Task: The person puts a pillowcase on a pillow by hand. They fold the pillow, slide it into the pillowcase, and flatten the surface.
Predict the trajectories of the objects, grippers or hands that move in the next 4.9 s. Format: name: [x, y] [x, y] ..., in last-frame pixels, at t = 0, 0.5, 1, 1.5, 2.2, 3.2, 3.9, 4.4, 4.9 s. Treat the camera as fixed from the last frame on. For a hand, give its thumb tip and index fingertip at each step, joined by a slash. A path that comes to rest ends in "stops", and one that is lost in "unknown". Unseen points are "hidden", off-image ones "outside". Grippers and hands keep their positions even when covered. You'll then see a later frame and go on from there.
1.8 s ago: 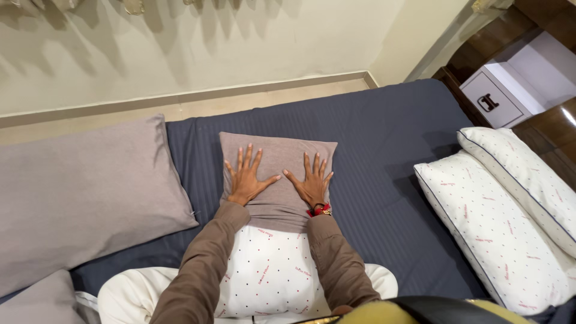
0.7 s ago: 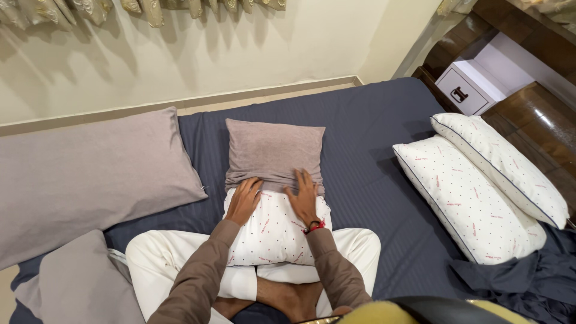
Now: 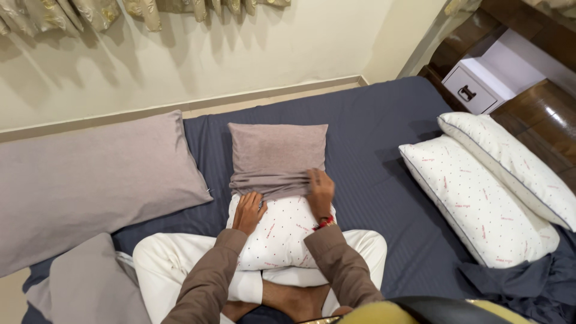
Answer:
white dotted pillow: [281, 228] [279, 230] [275, 221] [280, 216] [277, 221] [289, 223] [296, 223] [286, 224] [287, 227]
left hand: [265, 203]/[261, 199] [237, 196]/[236, 192] [247, 191]/[238, 174] [246, 187]/[244, 181] [244, 189]/[242, 178] [241, 185]/[238, 186] [258, 196]/[257, 187] [271, 201]/[268, 198] [273, 202]/[269, 198]
right hand: [309, 190]/[310, 172] [324, 206]/[328, 190] [323, 193]/[328, 179] [328, 201]/[331, 180] [320, 202]/[326, 189] [242, 212]/[248, 192] [265, 211]/[262, 201] [318, 195]/[317, 179] [323, 203]/[320, 194]

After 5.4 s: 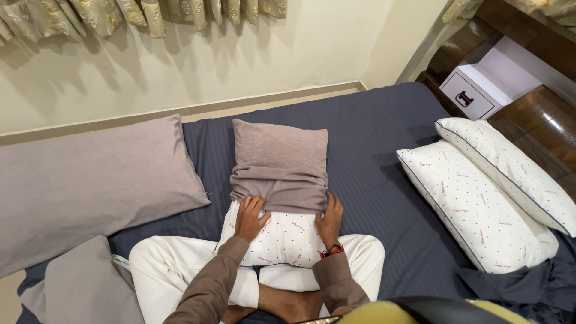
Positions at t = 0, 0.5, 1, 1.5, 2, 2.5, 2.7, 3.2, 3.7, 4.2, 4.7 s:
white dotted pillow: [284, 235] [279, 238] [278, 241] [276, 239] [273, 239] [278, 231] [275, 233] [276, 234] [278, 210] [281, 221] [279, 218]
taupe pillowcase: [280, 167] [282, 168] [280, 169] [280, 169] [279, 170] [286, 162] [282, 166] [283, 165] [281, 153] [279, 160] [279, 155]
left hand: [269, 212]/[266, 201] [271, 205]/[265, 198] [270, 207]/[267, 197] [263, 207]/[238, 181] [254, 216]/[234, 185] [259, 191]/[249, 177] [249, 208]/[232, 193] [252, 207]/[244, 193] [245, 180]/[237, 175] [246, 197]/[236, 182] [244, 195]/[234, 184]
right hand: [321, 216]/[327, 195] [297, 213]/[299, 205] [298, 207]/[302, 199] [308, 212]/[306, 202] [309, 219]/[320, 194] [311, 212]/[325, 196] [308, 213]/[320, 196] [319, 209]/[322, 199] [324, 176]/[323, 171] [319, 200]/[324, 188] [320, 204]/[328, 190]

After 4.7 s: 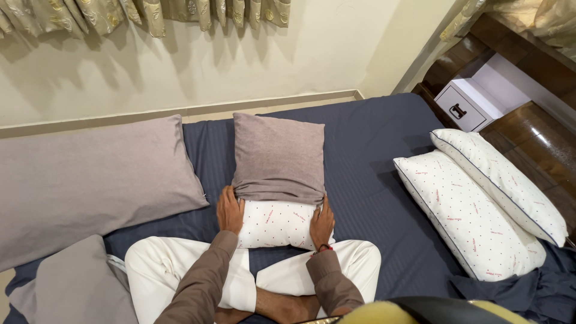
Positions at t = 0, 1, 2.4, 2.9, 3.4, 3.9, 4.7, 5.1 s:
left hand: [243, 197]/[233, 187] [240, 189]/[241, 190] [259, 207]/[261, 200] [259, 211]/[259, 202] [258, 211]/[258, 202] [259, 212]/[260, 203] [235, 205]/[240, 194] [234, 206]/[236, 198]
right hand: [318, 208]/[326, 195] [238, 229]/[242, 206] [330, 197]/[317, 191] [315, 197]/[322, 194] [317, 188]/[324, 181] [320, 194]/[324, 184] [325, 204]/[323, 193] [301, 222]/[311, 200]

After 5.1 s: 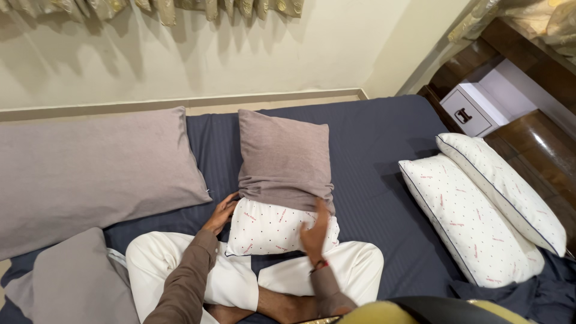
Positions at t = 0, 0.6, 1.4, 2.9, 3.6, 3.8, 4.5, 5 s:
white dotted pillow: [277, 228] [287, 227] [291, 229] [279, 230] [276, 221] [275, 225] [275, 224] [267, 223]
left hand: [237, 202]/[239, 194] [243, 200]/[244, 190] [234, 213]/[233, 209] [245, 210]/[225, 199] [233, 201]/[227, 196] [234, 199]/[227, 194] [241, 196]/[228, 195] [213, 200]/[229, 203]
right hand: [306, 222]/[317, 200] [237, 247]/[240, 215] [239, 250]/[243, 217] [325, 215]/[328, 208] [316, 204]/[326, 185] [320, 211]/[325, 191] [315, 220]/[316, 204] [314, 222]/[316, 205]

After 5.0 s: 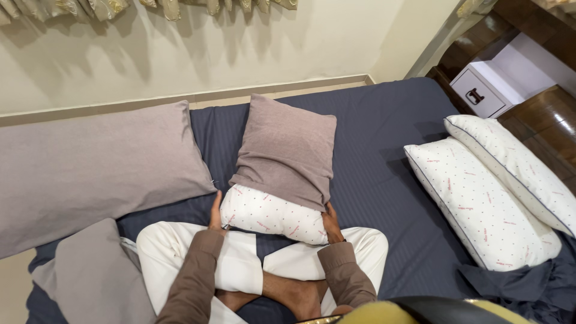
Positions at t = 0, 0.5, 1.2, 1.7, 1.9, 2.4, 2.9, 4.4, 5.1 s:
white dotted pillow: [273, 213] [269, 212] [266, 212] [264, 210] [266, 209] [265, 210] [265, 208] [253, 213] [264, 219]
left hand: [218, 191]/[235, 195] [303, 227]/[318, 216] [301, 223]/[311, 216] [305, 216]/[312, 213] [304, 216]/[312, 210] [307, 215]/[315, 209] [317, 222]/[323, 220] [297, 214]/[297, 200] [258, 194]/[264, 182]
right hand: [320, 211]/[321, 194] [323, 207]/[321, 198] [321, 214]/[325, 203] [322, 212]/[324, 205] [322, 210]/[328, 203] [313, 221]/[323, 211] [317, 220]/[323, 209] [309, 225]/[310, 211] [286, 224]/[284, 221]

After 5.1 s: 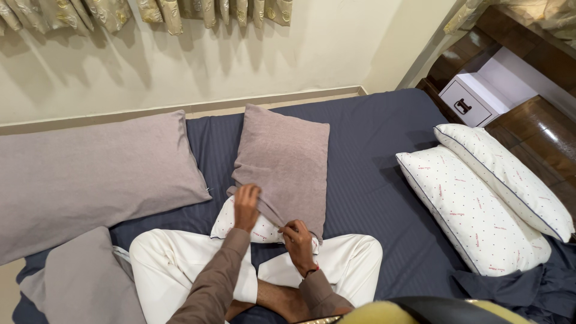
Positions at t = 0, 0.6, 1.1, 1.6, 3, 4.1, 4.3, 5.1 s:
white dotted pillow: [261, 227] [258, 226] [278, 233] [283, 228] [275, 225] [271, 233] stops
left hand: [255, 202]/[260, 190] [242, 201]/[245, 184] [243, 201]/[238, 192] [244, 192]/[235, 186] [228, 212]/[228, 202] [258, 224]/[255, 217] [263, 225]/[262, 214] [245, 214]/[230, 206]
right hand: [283, 231]/[281, 229] [250, 247]/[257, 202] [238, 243]/[241, 206] [255, 226]/[254, 209] [246, 237]/[250, 204] [291, 220]/[282, 209] [292, 225]/[283, 213] [324, 229]/[328, 218]

